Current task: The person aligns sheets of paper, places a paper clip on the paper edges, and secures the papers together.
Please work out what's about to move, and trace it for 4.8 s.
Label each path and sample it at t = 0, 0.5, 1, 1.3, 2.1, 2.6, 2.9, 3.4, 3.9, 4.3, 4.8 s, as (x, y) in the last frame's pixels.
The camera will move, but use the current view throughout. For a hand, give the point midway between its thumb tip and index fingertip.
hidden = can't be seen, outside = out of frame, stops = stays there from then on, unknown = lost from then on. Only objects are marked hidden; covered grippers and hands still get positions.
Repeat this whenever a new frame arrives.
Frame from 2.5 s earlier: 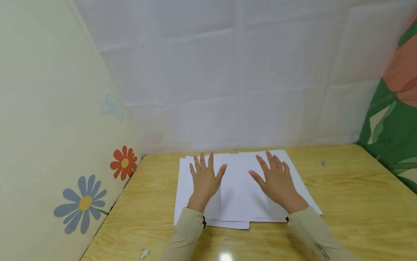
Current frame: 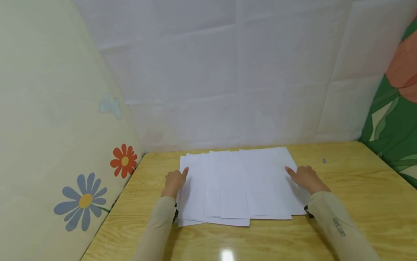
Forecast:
left hand: (183, 174) (179, 175) (178, 173) (179, 173) (181, 171) (183, 171) (185, 172) (189, 171) (192, 170) (196, 170) (198, 169)
right hand: (297, 172) (302, 172) (305, 169) (305, 167) (300, 168) (299, 168) (298, 168) (296, 168) (293, 170) (291, 170) (287, 172)

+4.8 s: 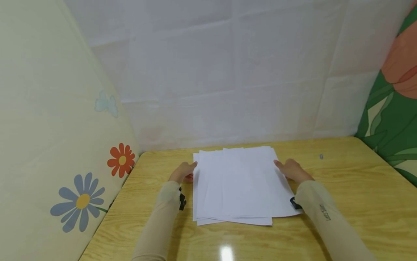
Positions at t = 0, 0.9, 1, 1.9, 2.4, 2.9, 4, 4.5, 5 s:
left hand: (196, 167) (202, 167) (203, 167) (208, 167) (212, 169) (215, 168) stops
right hand: (284, 168) (280, 168) (279, 168) (274, 170) stops

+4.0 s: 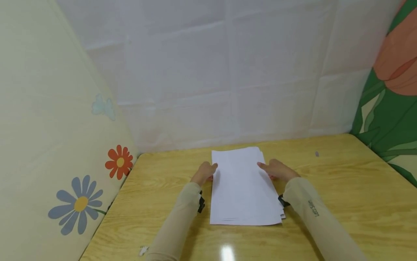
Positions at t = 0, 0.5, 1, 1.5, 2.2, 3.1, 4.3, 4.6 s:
stack of white paper sheets: (242, 185) (242, 183) (242, 184) (242, 184) (242, 182) (241, 183) (241, 177) (241, 175)

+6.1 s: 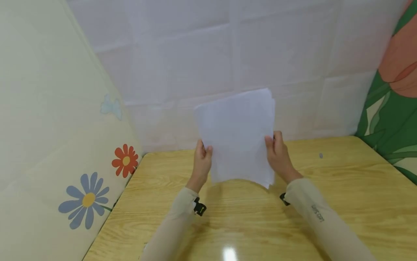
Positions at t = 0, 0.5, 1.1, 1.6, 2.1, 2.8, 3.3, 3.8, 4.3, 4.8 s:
stack of white paper sheets: (238, 141) (236, 143) (237, 145) (237, 146) (238, 146) (238, 147) (238, 147) (238, 145) (238, 145) (242, 164)
left hand: (212, 143) (212, 147) (213, 148) (214, 148) (214, 148) (205, 120) (206, 120) (211, 132) (211, 132) (213, 138)
right hand: (272, 139) (268, 141) (266, 145) (265, 148) (265, 147) (271, 111) (272, 111) (266, 127) (266, 126) (267, 131)

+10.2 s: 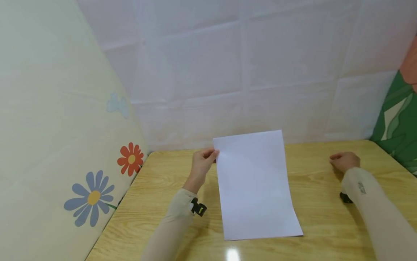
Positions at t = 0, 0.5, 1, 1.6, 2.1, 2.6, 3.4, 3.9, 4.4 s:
small paper clip: hidden hidden hidden hidden (314, 137) (306, 128) (283, 118) (258, 128) (241, 136)

